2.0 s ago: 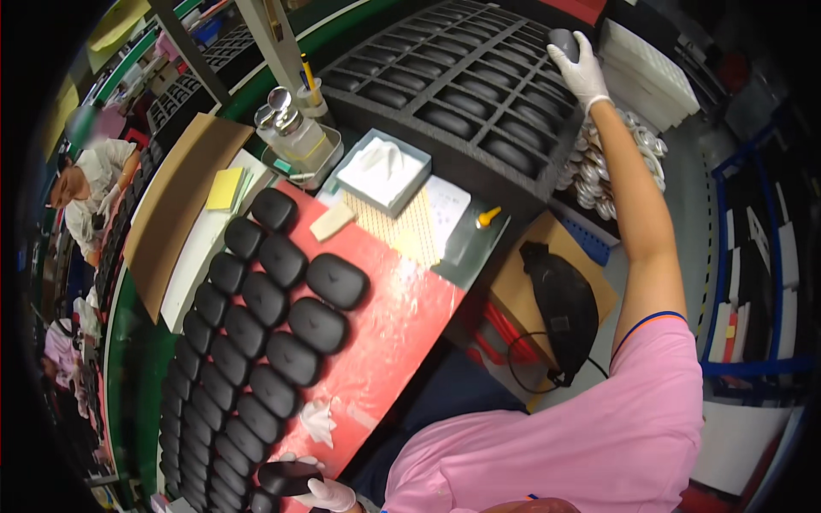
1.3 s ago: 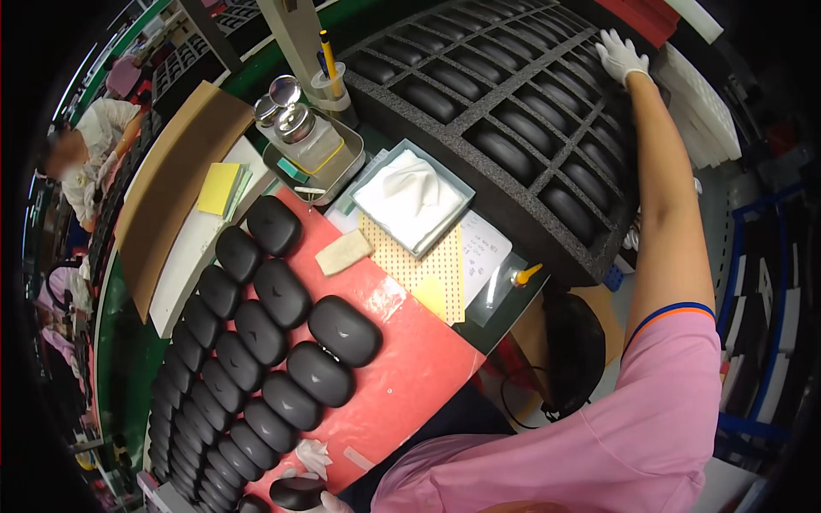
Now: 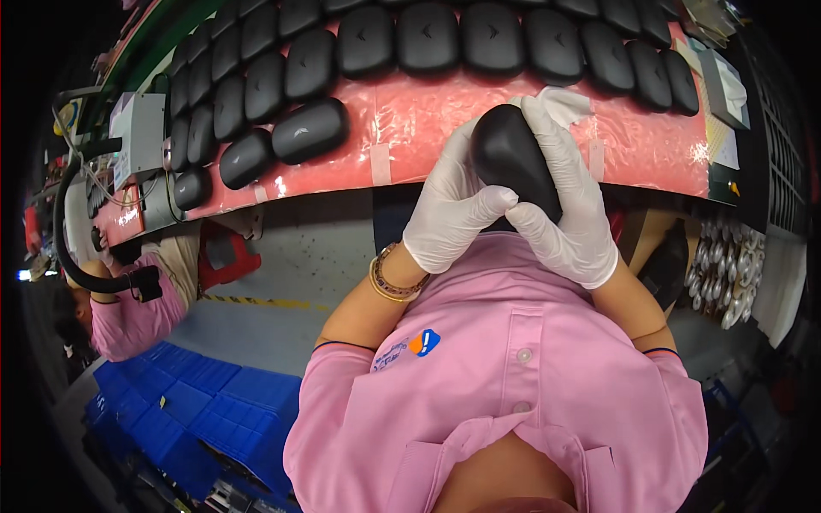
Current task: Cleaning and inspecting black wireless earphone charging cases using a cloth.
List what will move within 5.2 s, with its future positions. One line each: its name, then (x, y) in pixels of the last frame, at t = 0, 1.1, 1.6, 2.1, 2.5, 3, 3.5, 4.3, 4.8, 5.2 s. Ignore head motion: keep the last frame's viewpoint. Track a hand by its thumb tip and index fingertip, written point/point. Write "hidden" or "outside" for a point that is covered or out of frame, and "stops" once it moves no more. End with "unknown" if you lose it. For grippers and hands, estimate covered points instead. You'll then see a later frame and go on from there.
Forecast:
black earphone charging case: (513, 160) (494, 162) (458, 171) (268, 234) (201, 260) (209, 270) (460, 142) (468, 131) (499, 118) (485, 130)
white cleaning cloth: (564, 105) (564, 105) (564, 105) (545, 100) (581, 113) (558, 104) (571, 128) hidden hidden (523, 149)
left hand: (516, 193)/(498, 117) (410, 125)/(526, 131) (352, 144)/(475, 119) (284, 231)/(257, 224) (186, 258)/(191, 264) (187, 291)/(199, 252) (362, 98)/(484, 94) (406, 99)/(471, 87) (445, 105)/(498, 100) (415, 99)/(489, 88)
right hand: (499, 212)/(532, 106) (503, 234)/(512, 215) (511, 200)/(512, 196) (544, 136)/(534, 119) (593, 117)/(581, 99) (553, 142)/(552, 118) (584, 137)/(575, 119) unknown

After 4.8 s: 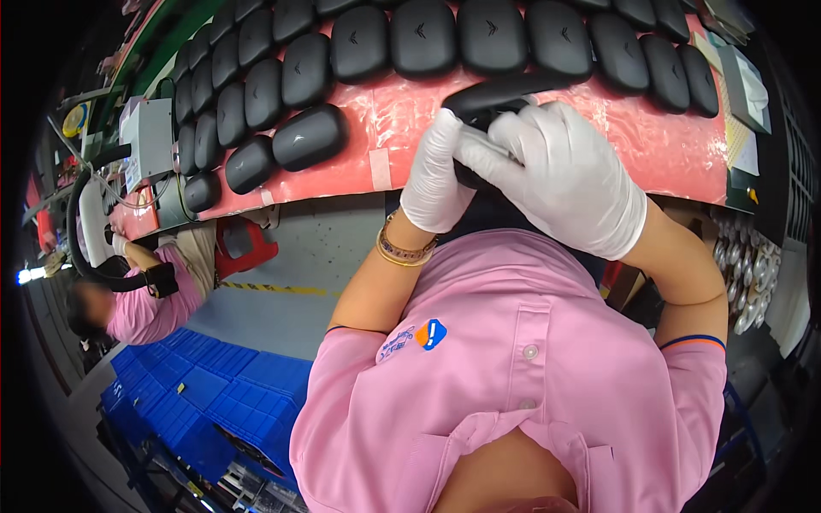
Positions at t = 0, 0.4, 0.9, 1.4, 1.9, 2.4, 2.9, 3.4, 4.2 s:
black earphone charging case: (494, 122) (480, 134) (491, 142) (487, 140) (480, 139) (478, 143) (484, 129) (485, 133) (512, 209)
white cleaning cloth: hidden (523, 151) (514, 149) (489, 172) (480, 147) (516, 142) (470, 188) (494, 171) (567, 162)
left hand: (435, 113)/(494, 101) (405, 106)/(486, 88) (418, 127)/(484, 100) (388, 130)/(489, 93) (398, 134)/(482, 103) (403, 140)/(486, 100) (390, 127)/(483, 84) (376, 121)/(492, 96) (473, 149)/(540, 178)
right hand: (511, 168)/(465, 135) (557, 188)/(516, 148) (561, 185)/(513, 146) (515, 209)/(491, 162) (511, 183)/(480, 150) (546, 165)/(521, 149) (504, 229)/(468, 188) (526, 203)/(493, 169) (597, 175)/(561, 156)

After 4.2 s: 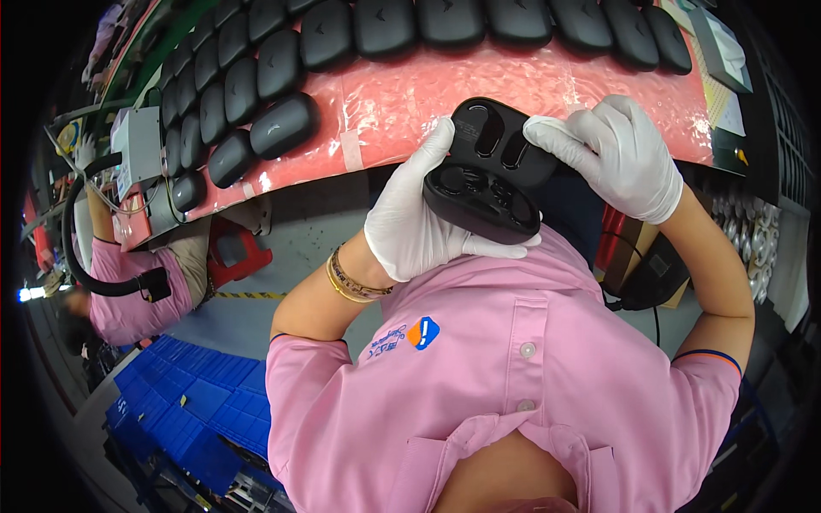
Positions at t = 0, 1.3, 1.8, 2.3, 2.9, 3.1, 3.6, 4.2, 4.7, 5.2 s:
black earphone charging case: (488, 180) (207, 258) (226, 279) (463, 114) (505, 129) (508, 132) (500, 141) (503, 152) (553, 159) (675, 189)
white cleaning cloth: (541, 130) hidden hidden (531, 72) (511, 77) (538, 82) (525, 159) (563, 72) stops
left hand: (443, 121)/(515, 148) (194, 270)/(208, 247) (196, 303)/(200, 253) (416, 80)/(460, 60) (505, 137)/(488, 67) (522, 169)/(481, 69) (519, 182)/(469, 95) (520, 184)/(452, 104) (520, 175)/(527, 116) (623, 158)/(681, 146)
right hand: (576, 143)/(533, 121) (646, 88)/(632, 65) (646, 92)/(637, 67) (541, 114)/(525, 76) (550, 119)/(513, 76) (559, 119)/(529, 73) (545, 184)/(511, 160) (515, 188)/(535, 105) (564, 205)/(592, 126) (704, 197)/(680, 151)

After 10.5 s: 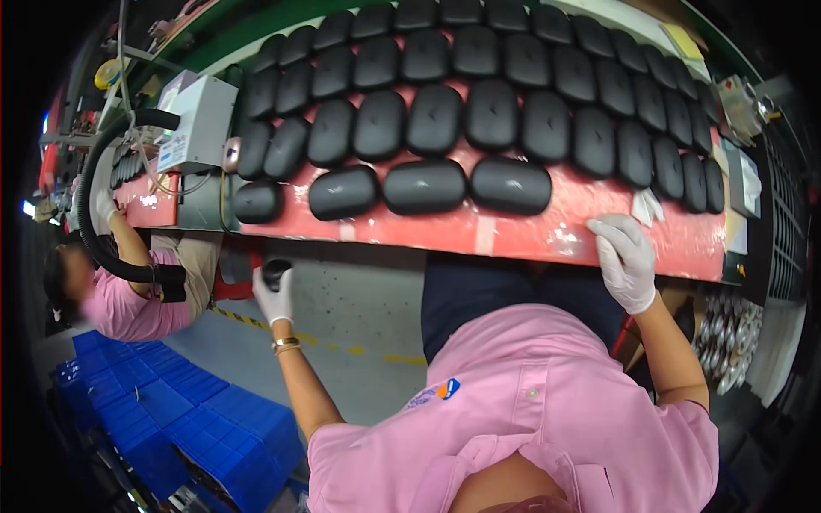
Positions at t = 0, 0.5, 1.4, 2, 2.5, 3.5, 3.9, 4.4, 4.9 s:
white cleaning cloth: (647, 205) (647, 205) (647, 205) (647, 205) (645, 220) (602, 269) (597, 273) (631, 275) (642, 270)
black earphone charging case: (276, 273) (221, 269) (232, 288) (435, 326) (589, 273) (596, 255) (614, 248) (601, 260) (607, 293)
left hand: (290, 271)/(264, 265) (205, 272)/(216, 259) (220, 292)/(231, 278) (380, 310)/(477, 270) (541, 214)/(614, 234) (552, 230)/(587, 213) (598, 265)/(592, 208) (554, 215)/(617, 233) (594, 240)/(627, 268)
right hand: (597, 242)/(592, 230) (636, 182)/(623, 167) outside (590, 236)/(599, 185) (651, 235)/(658, 213) (615, 285)/(609, 270) (608, 306)/(603, 278) (638, 292)/(640, 268) (650, 285)/(646, 268)

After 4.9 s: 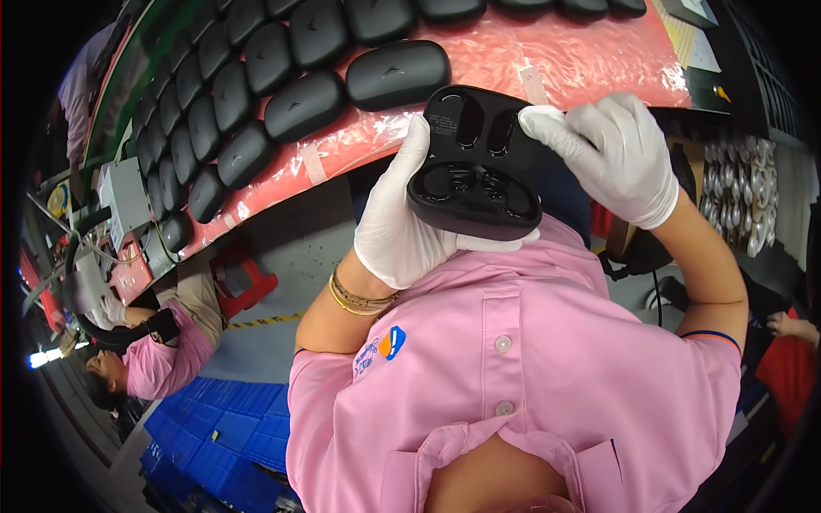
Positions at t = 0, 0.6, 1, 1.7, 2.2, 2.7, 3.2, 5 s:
white cleaning cloth: (539, 121) (511, 117) (551, 83) (459, 147) (531, 36) stops
black earphone charging case: (477, 169) (497, 202) (463, 146) (446, 124) (463, 134) (477, 139) (562, 125) hidden
black earphone charging case: (398, 74) (398, 74) (398, 74) (398, 74) (398, 74) (398, 74) (398, 74) (418, 72)
left hand: (411, 115)/(502, 126) (460, 120)/(517, 144) (394, 98)/(461, 75) (388, 104)/(428, 67) (473, 166)/(385, 69) (484, 185)/(439, 95) (530, 149)/(543, 77) (476, 98)/(422, 41)
right hand: (567, 136)/(527, 116) (556, 130)/(498, 114) (564, 112)/(538, 71) (502, 162)/(438, 134) (557, 63)/(526, 22) (487, 174)/(486, 84) (599, 161)/(590, 88) outside

